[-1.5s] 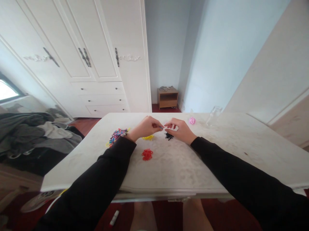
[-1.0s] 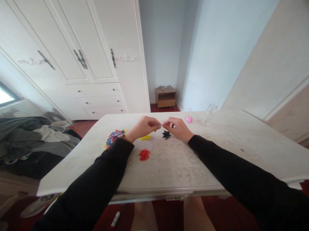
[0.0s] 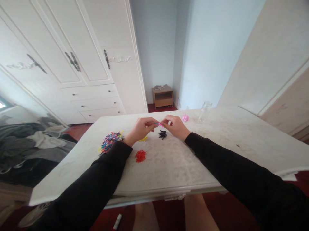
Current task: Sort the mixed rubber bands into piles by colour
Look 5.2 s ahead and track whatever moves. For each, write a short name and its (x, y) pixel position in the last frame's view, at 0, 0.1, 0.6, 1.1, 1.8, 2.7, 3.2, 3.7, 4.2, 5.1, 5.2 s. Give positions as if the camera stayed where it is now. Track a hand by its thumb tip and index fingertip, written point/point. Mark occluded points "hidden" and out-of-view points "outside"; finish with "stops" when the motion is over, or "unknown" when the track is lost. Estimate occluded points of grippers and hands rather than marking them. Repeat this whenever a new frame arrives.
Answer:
pink rubber band: (159, 123) (159, 123) (154, 119) (166, 120) hidden hidden hidden hidden hidden hidden hidden
blue rubber band: hidden hidden hidden hidden (157, 119) (158, 121) (154, 121) (145, 122) hidden hidden hidden
left hand: (158, 126)/(159, 125) (158, 125)/(158, 125) (149, 115)/(146, 117) (154, 118)/(152, 117) (157, 120)/(156, 122) (158, 123)/(157, 120) (152, 121)/(149, 122) (146, 121)/(144, 122) (139, 123)/(140, 125) (159, 126)/(153, 128) (159, 127)/(153, 128)
right hand: (160, 123)/(162, 126) (160, 123)/(162, 126) (159, 122)/(161, 125) (166, 118)/(167, 121) (161, 121)/(159, 119) (161, 121)/(161, 122) (159, 122)/(160, 124) (162, 120)/(161, 123) (161, 122)/(160, 123) (156, 127)/(155, 126) (157, 126)/(156, 126)

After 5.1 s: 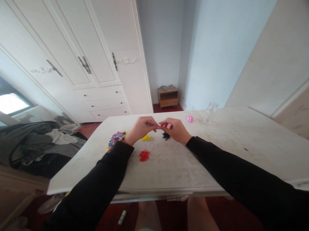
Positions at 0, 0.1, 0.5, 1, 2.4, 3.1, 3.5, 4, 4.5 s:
pink rubber band: (159, 125) (160, 127) (161, 124) (168, 119) (170, 125) hidden hidden hidden hidden
left hand: (162, 127)/(157, 128) (163, 128)/(157, 129) (161, 126)/(158, 126) (155, 121)/(153, 122) (154, 121)/(154, 124) (116, 118)/(118, 119) (118, 140)/(118, 137) (115, 137)/(114, 138) (110, 140)/(112, 136)
right hand: (160, 128)/(159, 127) (160, 126)/(159, 127) (163, 124)/(162, 126) (170, 116)/(169, 119) (171, 125)/(172, 127) (173, 125)/(173, 127) stops

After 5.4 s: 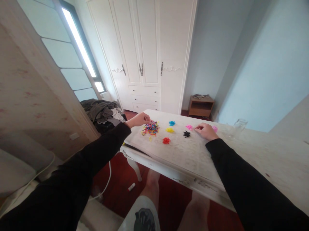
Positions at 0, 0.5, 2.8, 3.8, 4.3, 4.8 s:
left hand: (151, 124)/(149, 124) (150, 123)/(152, 123) (176, 196)/(183, 222) outside (152, 135)/(147, 143) (150, 140)/(149, 141)

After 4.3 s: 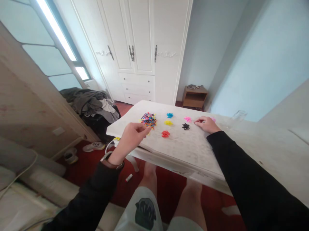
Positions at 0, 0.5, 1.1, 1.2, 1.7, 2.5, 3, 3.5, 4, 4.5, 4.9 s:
left hand: (152, 130)/(146, 138) (148, 134)/(147, 135) (139, 129)/(139, 129) (140, 129)/(140, 129) (140, 126)/(139, 127) (144, 125)/(144, 125) (142, 124)/(144, 122) (139, 120)/(139, 121) (160, 114)/(160, 115) (181, 115)/(181, 116) (182, 117)/(182, 118)
right hand: (195, 123)/(195, 124) (196, 123)/(195, 124) (196, 123)/(195, 124) (196, 123)/(195, 124) (195, 123)/(195, 124) (195, 123)/(195, 124) (195, 123)/(195, 124) (195, 123)/(194, 125) (194, 120)/(194, 121) (187, 117)/(188, 115) (184, 117)/(184, 118)

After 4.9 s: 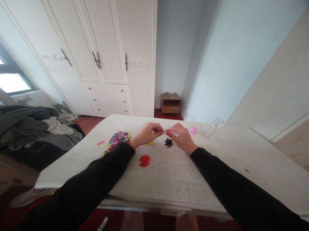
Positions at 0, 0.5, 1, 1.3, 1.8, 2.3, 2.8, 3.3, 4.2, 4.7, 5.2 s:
pink rubber band: (165, 132) (165, 132) (166, 131) (165, 131) (167, 130) (171, 131) hidden hidden hidden hidden hidden
yellow rubber band: hidden hidden hidden hidden hidden hidden hidden (166, 131) (165, 132) (166, 130) (160, 128)
left hand: (164, 133)/(163, 134) (165, 132)/(164, 133) (165, 132)/(165, 132) (164, 132)/(164, 133) (160, 130)/(160, 132) (165, 133)/(162, 129) (166, 134)/(165, 131) (165, 134)/(165, 132) (167, 135)/(164, 133) (165, 131)/(163, 132) (159, 128)/(157, 130)
right hand: (166, 134)/(165, 134) (167, 132)/(166, 134) (168, 131)/(167, 132) (167, 131)/(167, 133) (173, 127)/(173, 129) (173, 130)/(172, 131) (167, 132)/(166, 131) (167, 130)/(168, 133) (165, 132)/(167, 134) (167, 130)/(169, 134) (173, 127)/(175, 131)

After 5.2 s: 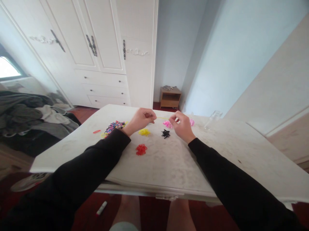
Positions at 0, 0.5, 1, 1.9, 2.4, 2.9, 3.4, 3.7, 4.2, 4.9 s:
yellow rubber band: (157, 119) (151, 125) (145, 129) hidden hidden hidden hidden hidden hidden hidden
left hand: (156, 118)/(154, 120) (152, 126)/(151, 127) (143, 128)/(145, 130) (158, 131)/(158, 123) (158, 132)/(160, 124) (156, 132)/(159, 126) (159, 127)/(157, 128) (157, 127)/(156, 128) (154, 125)/(154, 127) (155, 126)/(154, 128)
right hand: (171, 118)/(172, 122) (168, 120)/(168, 123) (169, 121)/(168, 123) (160, 130)/(157, 127) (158, 131)/(158, 131) (160, 127)/(160, 128) (161, 125)/(162, 126) (161, 124)/(163, 128) (166, 123)/(167, 126) (166, 124)/(169, 127)

